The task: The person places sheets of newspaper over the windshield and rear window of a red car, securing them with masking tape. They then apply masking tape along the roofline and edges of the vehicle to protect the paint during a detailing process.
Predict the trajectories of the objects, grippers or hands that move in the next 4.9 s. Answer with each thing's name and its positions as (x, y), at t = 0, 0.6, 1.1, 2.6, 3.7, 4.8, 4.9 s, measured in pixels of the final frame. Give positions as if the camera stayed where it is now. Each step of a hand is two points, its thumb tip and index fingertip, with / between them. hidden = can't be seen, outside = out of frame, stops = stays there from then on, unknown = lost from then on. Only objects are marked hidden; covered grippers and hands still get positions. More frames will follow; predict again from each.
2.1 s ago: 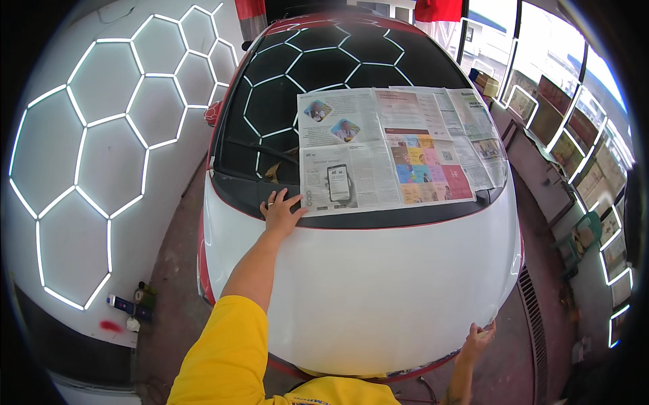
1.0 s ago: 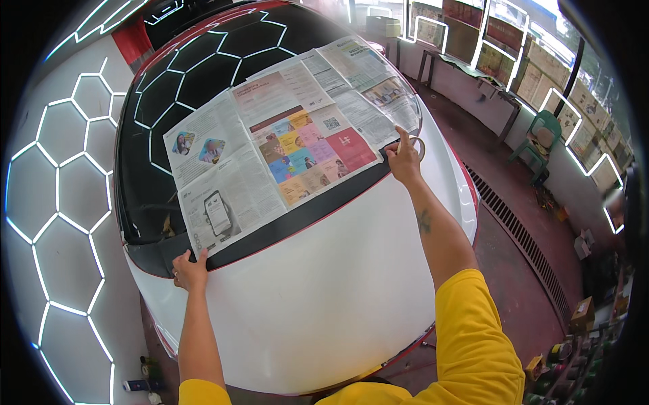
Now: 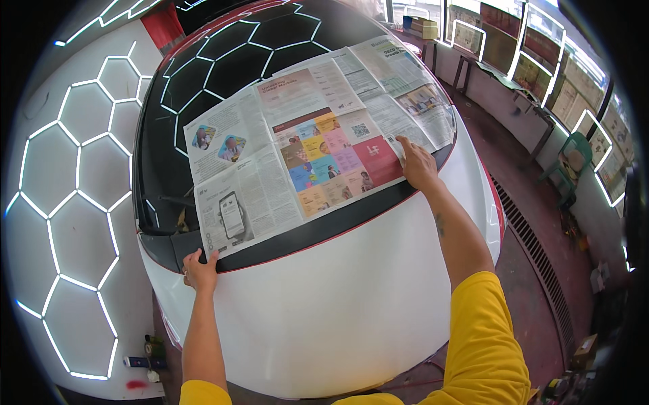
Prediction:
roll of masking tape: (403, 157) (399, 160) (409, 162) (404, 140) (391, 149) (402, 157) (402, 156)
left hand: (215, 254)/(200, 252) (210, 251)/(208, 254) (210, 249)/(209, 253) (193, 246)/(189, 247) (198, 249)/(188, 245) stops
right hand: (408, 159)/(399, 138) (406, 173)/(391, 152) (416, 172)/(407, 150) (392, 153)/(384, 126) (390, 159)/(375, 134) (393, 169)/(388, 140) (393, 170)/(385, 141)

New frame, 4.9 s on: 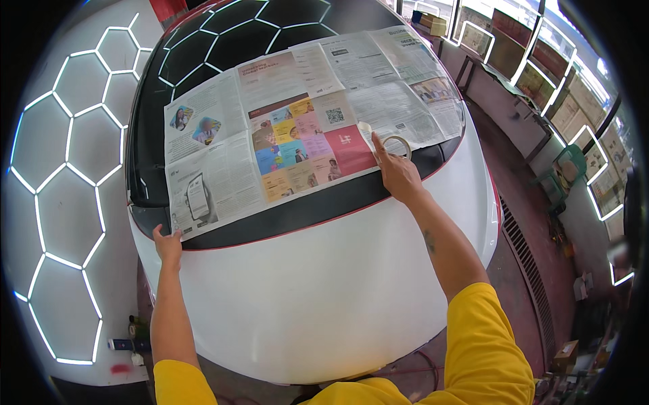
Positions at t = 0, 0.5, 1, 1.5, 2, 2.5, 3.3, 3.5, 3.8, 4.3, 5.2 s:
roll of masking tape: (396, 149) (396, 154) (401, 157) (361, 197) (235, 221) (233, 219) (252, 221) (317, 305) outside (398, 402) (440, 331)
left hand: (177, 232)/(160, 226) (182, 233)/(166, 228) (192, 235)/(186, 231) (187, 241)/(187, 235) (191, 238)/(192, 233) (192, 240)/(192, 232) (196, 232)/(188, 211) (197, 235)/(186, 213) (218, 257)/(206, 228) (215, 245)/(195, 224) (279, 297)/(264, 276)
right hand: (383, 163)/(378, 131) (392, 170)/(380, 142) (393, 170)/(380, 143) (309, 189)/(321, 183) (204, 228)/(215, 229) (207, 229)/(219, 231) (221, 225)/(237, 216) (278, 305)/(292, 289) outside (399, 403)/(409, 400) (435, 338)/(436, 331)

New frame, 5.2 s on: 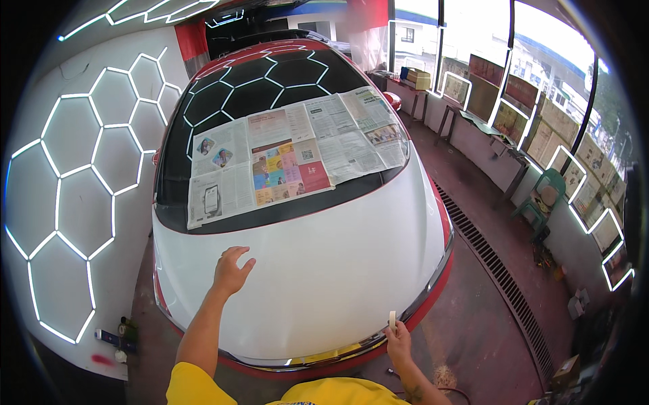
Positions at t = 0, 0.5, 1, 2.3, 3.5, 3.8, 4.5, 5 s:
roll of masking tape: (392, 322) (402, 286) (404, 233) (336, 163) (335, 165) (328, 188) (336, 185) (336, 191)
left hand: (254, 261)/(247, 247) (305, 185)/(292, 171) (317, 155)/(307, 144) (332, 168)/(329, 160) (325, 161)/(322, 160) (297, 111)/(294, 112) (302, 107)/(299, 106) (302, 107)/(299, 107)
right hand: (388, 328)/(390, 323) (399, 295)/(400, 292) (401, 242)/(402, 239) (332, 173)/(331, 167) (331, 177)/(333, 170) (324, 197)/(333, 176) (336, 202)/(338, 180) (334, 204)/(336, 185)

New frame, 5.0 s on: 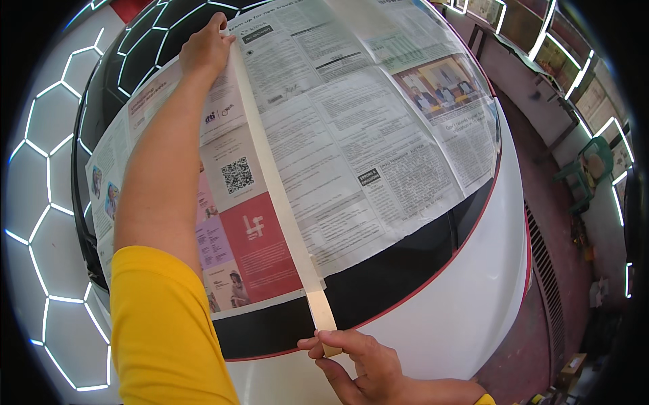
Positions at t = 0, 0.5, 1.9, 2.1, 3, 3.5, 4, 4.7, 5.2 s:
roll of masking tape: (323, 324) (317, 324) (310, 316) (315, 322) (333, 305) (379, 364) (352, 350) hidden hidden
left hand: (232, 34)/(225, 35) (235, 38)/(232, 38) (255, 95)/(234, 37) (255, 93)/(236, 35) (268, 114)/(260, 81) (268, 115)/(263, 79) (268, 121)/(260, 79) unknown
right hand: (321, 359)/(321, 335) (317, 361)/(312, 339) (310, 350)/(278, 336) (314, 355)/(284, 342) (322, 327)/(291, 301) (362, 369)/(357, 343) (336, 362)/(343, 325) (347, 367)/(350, 329) (339, 359)/(341, 325)

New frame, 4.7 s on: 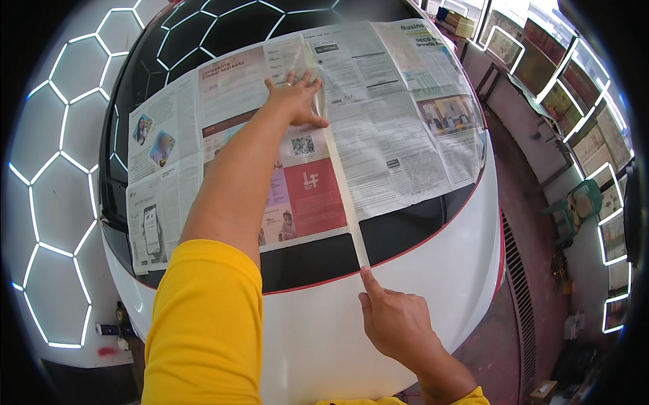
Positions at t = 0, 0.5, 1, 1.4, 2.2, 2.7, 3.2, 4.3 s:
roll of masking tape: hidden hidden (378, 294) (376, 292) (376, 287) (376, 284) (359, 347) (425, 387)
right hand: (364, 299)/(368, 270) (357, 296)/(360, 269) (354, 297)/(357, 271) (353, 298)/(358, 271) (351, 294)/(355, 270) (351, 294)/(349, 270) (343, 367)/(329, 351) (418, 386)/(424, 370)

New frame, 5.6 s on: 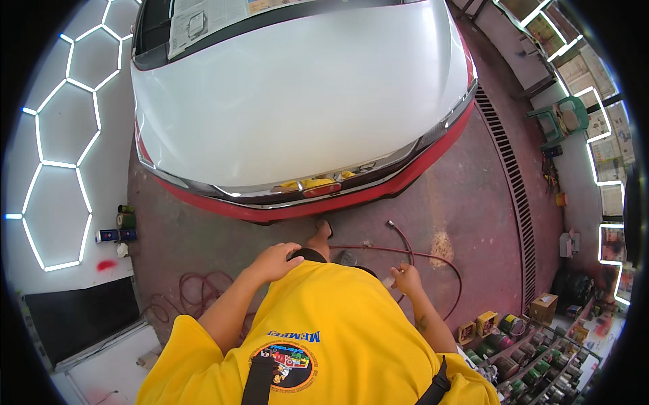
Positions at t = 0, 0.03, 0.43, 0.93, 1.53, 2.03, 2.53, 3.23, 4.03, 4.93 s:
roll of masking tape: (398, 279) (388, 289) (380, 230) (363, 186) (363, 182) (373, 180) (381, 188) (358, 186) (357, 186) hidden
left hand: (299, 259)/(296, 247) (293, 264)/(290, 251) (253, 291)/(247, 279) (217, 337)/(214, 333) (209, 320)/(205, 316) (220, 336)/(215, 330) (230, 338)/(225, 333) (219, 331)/(223, 330) stops
right hand: (391, 272)/(394, 275) (387, 277)/(389, 281) (382, 204)/(380, 203) (372, 159)/(370, 158) (371, 161)/(367, 157) (385, 154)/(381, 154) (395, 175)/(393, 171) (365, 163)/(363, 163) (363, 163)/(359, 162) (350, 262)/(367, 259)

